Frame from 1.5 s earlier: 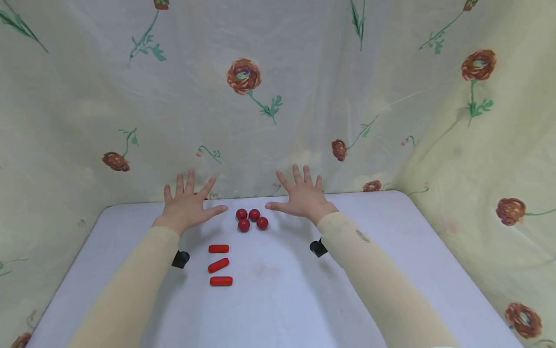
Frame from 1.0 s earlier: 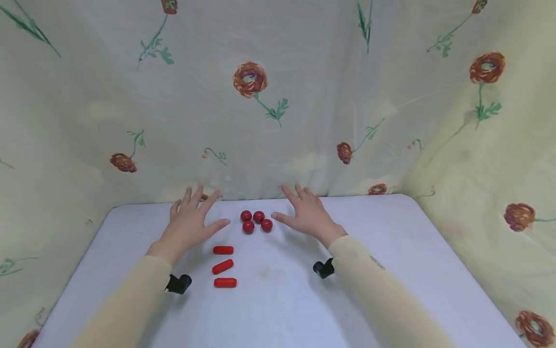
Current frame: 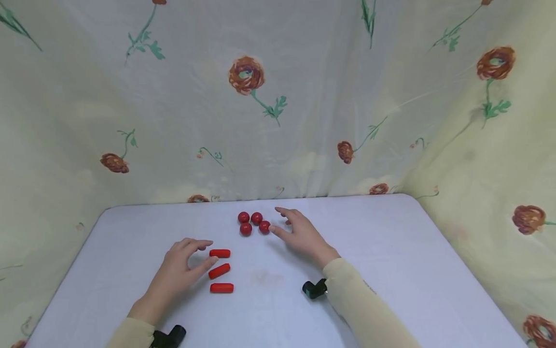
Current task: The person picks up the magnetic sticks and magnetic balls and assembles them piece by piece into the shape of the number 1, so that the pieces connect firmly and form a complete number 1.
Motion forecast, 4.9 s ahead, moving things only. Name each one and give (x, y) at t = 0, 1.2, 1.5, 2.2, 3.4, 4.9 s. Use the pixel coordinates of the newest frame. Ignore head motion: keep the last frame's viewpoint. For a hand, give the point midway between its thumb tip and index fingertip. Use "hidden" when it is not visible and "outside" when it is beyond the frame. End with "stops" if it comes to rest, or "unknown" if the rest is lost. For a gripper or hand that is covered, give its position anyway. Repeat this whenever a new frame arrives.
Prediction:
red magnetic ball: (265, 227) (265, 227) (265, 226) (269, 230) (282, 238) (281, 237)
red magnetic stick: (222, 288) (222, 288) (222, 288) (222, 288) (222, 287) (251, 279)
left hand: (225, 246) (231, 276) (231, 278) (230, 280) (230, 281) (258, 274)
right hand: (279, 215) (272, 220) (269, 222) (274, 225) (287, 233) (287, 232)

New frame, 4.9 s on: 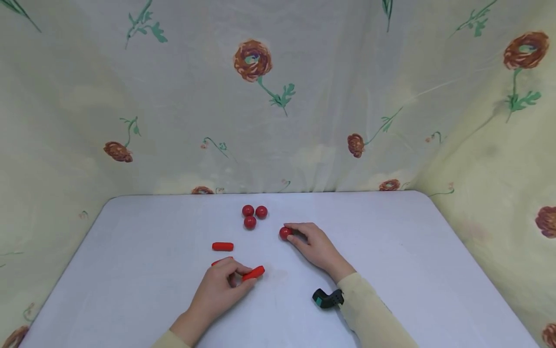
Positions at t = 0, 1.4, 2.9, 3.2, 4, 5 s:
red magnetic stick: (254, 275) (271, 253) (275, 247) stops
left hand: (261, 270) (279, 249) (282, 244) (282, 246) (283, 246) (268, 227)

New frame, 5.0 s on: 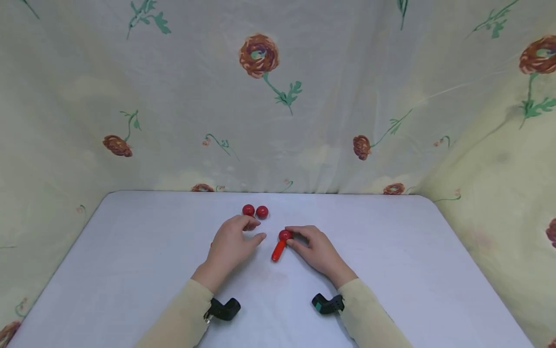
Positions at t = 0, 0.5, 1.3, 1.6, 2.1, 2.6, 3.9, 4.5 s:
red magnetic ball: (250, 222) (250, 222) (249, 224) (247, 225) (248, 235) (254, 252) (263, 270) (265, 270)
left hand: (269, 228) (259, 220) (260, 223) (258, 222) (260, 232) (267, 248) (274, 265) (275, 265)

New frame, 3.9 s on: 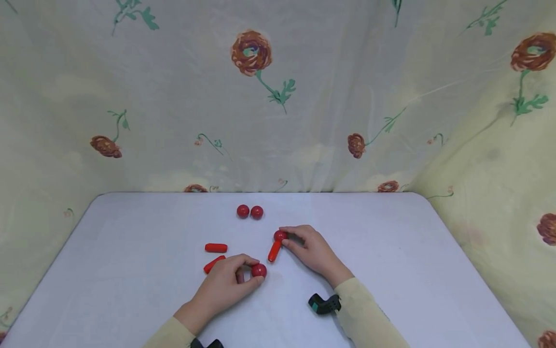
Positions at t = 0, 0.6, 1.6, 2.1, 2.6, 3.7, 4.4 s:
red magnetic ball: (259, 271) (261, 271) (266, 268) stops

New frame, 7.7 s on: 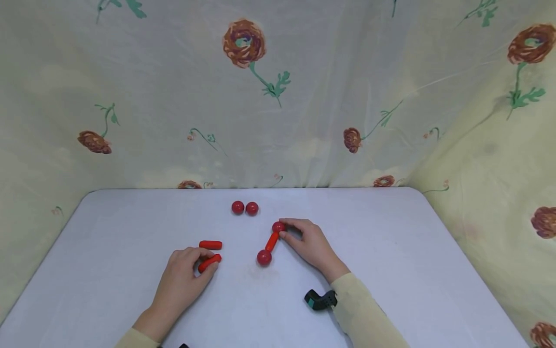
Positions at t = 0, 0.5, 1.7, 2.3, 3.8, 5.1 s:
red magnetic stick: (209, 263) (210, 263) (225, 269) (235, 271) (250, 268) (250, 269)
left hand: (224, 255) (224, 255) (241, 261) (250, 263) (262, 262) (261, 265)

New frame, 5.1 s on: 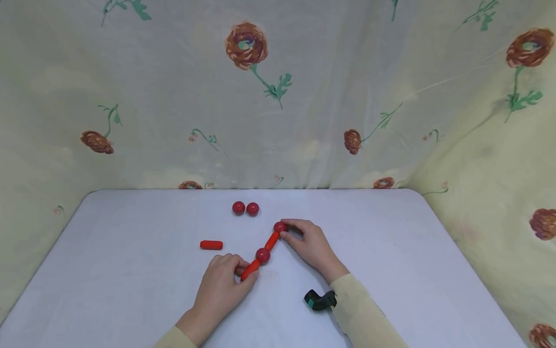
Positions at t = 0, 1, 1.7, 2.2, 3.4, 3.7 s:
right hand: (287, 224) (288, 224) (281, 237) (272, 247) stops

